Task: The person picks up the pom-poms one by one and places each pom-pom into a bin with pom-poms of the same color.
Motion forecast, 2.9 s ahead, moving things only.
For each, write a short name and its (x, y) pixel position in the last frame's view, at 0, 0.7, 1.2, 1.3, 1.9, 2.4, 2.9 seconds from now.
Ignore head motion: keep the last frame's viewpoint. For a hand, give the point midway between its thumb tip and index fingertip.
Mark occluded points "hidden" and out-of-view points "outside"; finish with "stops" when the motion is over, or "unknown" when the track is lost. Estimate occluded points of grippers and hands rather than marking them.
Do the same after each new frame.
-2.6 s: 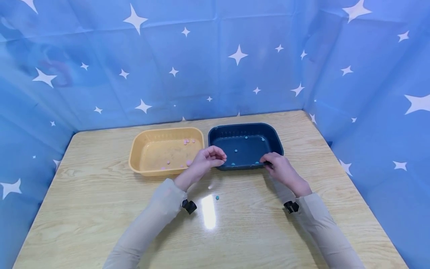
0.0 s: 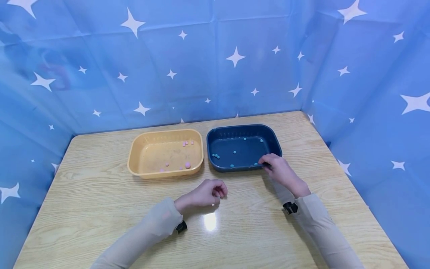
small teal pom-pom: hidden (236, 173) (238, 149) (239, 144) (243, 136) (242, 135) hidden
left hand: (226, 197) (241, 174) (244, 149) (245, 144) (249, 135) (249, 133) unknown

